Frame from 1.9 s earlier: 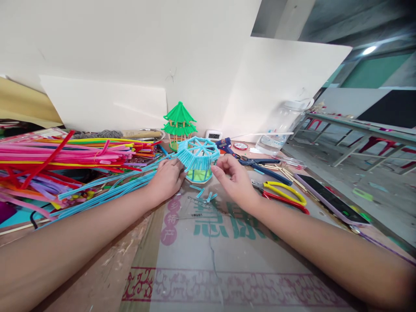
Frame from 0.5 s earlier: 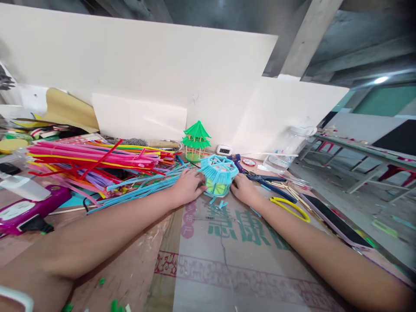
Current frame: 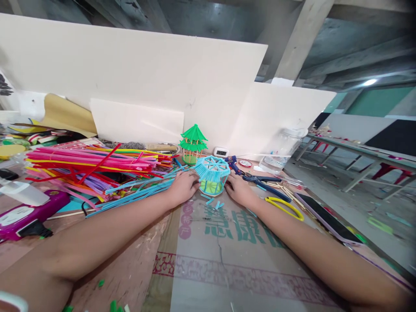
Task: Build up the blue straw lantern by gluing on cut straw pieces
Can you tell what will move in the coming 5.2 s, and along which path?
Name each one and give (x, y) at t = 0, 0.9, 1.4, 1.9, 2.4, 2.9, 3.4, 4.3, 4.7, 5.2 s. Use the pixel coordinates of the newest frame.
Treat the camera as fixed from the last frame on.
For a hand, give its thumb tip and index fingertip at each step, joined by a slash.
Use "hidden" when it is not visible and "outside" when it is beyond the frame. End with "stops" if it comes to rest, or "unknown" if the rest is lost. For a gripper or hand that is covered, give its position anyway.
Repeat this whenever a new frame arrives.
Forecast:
left hand: (200, 184)/(199, 184) (205, 185)/(202, 185) (204, 189)/(200, 188) (203, 186)/(199, 191) (203, 189)/(203, 192) (203, 188)/(200, 189) (196, 178)/(192, 183) (199, 181)/(196, 184) stops
right hand: (227, 183)/(223, 184) (226, 184)/(223, 185) (226, 184)/(222, 185) (227, 182)/(224, 182) (215, 200)/(208, 197) (214, 199)/(207, 199) (219, 183)/(223, 186) (221, 186)/(223, 171) (222, 184)/(222, 172) (227, 181)/(224, 170)

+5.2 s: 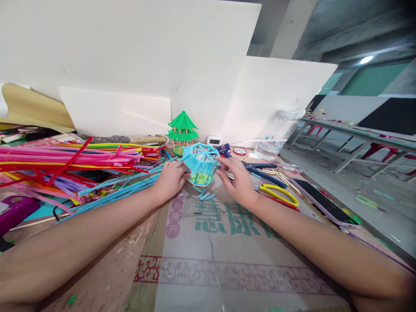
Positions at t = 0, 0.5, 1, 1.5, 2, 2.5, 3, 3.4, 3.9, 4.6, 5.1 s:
right hand: (218, 171)/(213, 159) (226, 162)/(215, 158) (224, 163)/(225, 167) (236, 147)/(246, 165) (234, 158)/(233, 156) (222, 171)/(220, 167) (227, 166)/(223, 169) (248, 141)/(254, 158) (228, 166)/(229, 171) (227, 169)/(228, 176) (222, 172)/(223, 177)

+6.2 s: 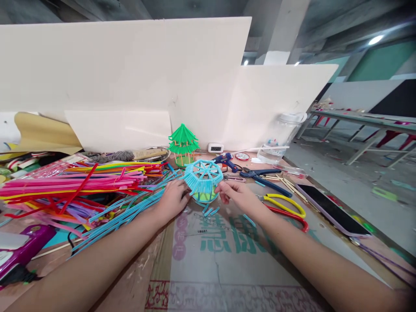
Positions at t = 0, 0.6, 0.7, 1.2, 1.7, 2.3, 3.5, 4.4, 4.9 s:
right hand: (219, 181)/(217, 193) (216, 186)/(218, 194) (218, 184)/(225, 195) (229, 183)/(232, 185) (233, 177)/(233, 181) (233, 176)/(233, 181) (218, 186)/(219, 192) (228, 178)/(222, 187) (226, 182)/(223, 195)

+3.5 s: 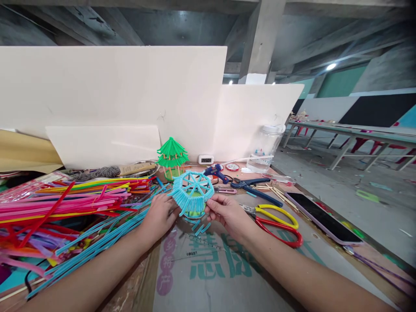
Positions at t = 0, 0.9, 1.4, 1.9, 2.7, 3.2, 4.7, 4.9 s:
left hand: (179, 209)/(179, 212) (178, 205)/(181, 205) (175, 206)/(178, 205) (176, 205)/(178, 204) (176, 205)/(181, 202) (174, 207)/(178, 205) (174, 207)/(182, 197) (174, 205)/(182, 196)
right hand: (206, 200)/(208, 206) (216, 191)/(211, 201) (213, 195)/(212, 209) (208, 200)/(209, 209) (226, 193)/(222, 191) (207, 175)/(205, 174) (228, 168)/(234, 174) (219, 176)/(217, 174)

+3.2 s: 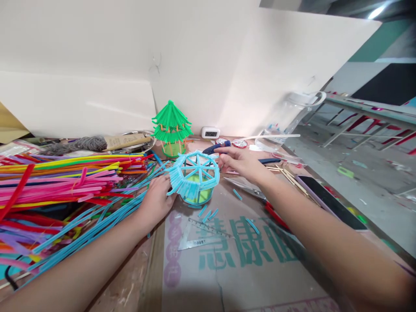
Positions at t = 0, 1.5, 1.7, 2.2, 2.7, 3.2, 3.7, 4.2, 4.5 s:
dark blue hot glue gun: (218, 147) (218, 147) (218, 147) (218, 147) (218, 147) (218, 147) (218, 147) (220, 150) (237, 144)
left hand: (177, 190)/(181, 187) (177, 190)/(185, 179) (177, 188)/(186, 179) (177, 189)/(185, 182) stops
right hand: (218, 156)/(214, 154) (248, 149)/(253, 157) (234, 158)/(229, 155) (223, 162)/(220, 161) (240, 149)/(241, 159) (242, 156)/(244, 163) (234, 159)/(236, 150) (219, 158)/(222, 154) (230, 153)/(231, 156)

